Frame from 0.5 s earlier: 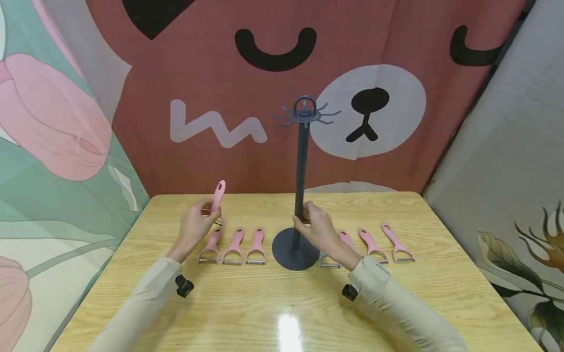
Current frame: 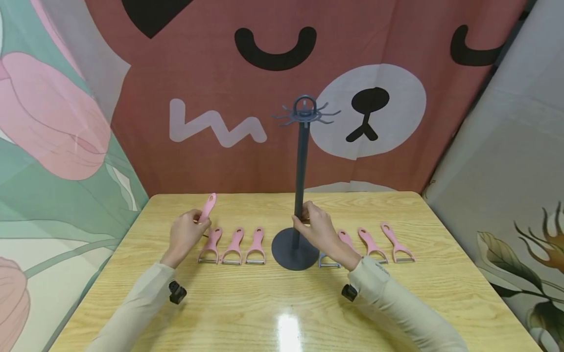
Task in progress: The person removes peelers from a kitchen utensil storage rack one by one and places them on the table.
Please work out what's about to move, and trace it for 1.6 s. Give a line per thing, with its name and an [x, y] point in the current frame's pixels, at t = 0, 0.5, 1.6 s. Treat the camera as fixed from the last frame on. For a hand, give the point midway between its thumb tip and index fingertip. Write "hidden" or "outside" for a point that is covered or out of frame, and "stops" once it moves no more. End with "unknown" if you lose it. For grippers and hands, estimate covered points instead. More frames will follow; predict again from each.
pink peeler: [206, 213] [196, 226] [190, 241]
left hand: [207, 218] [197, 232] [191, 249]

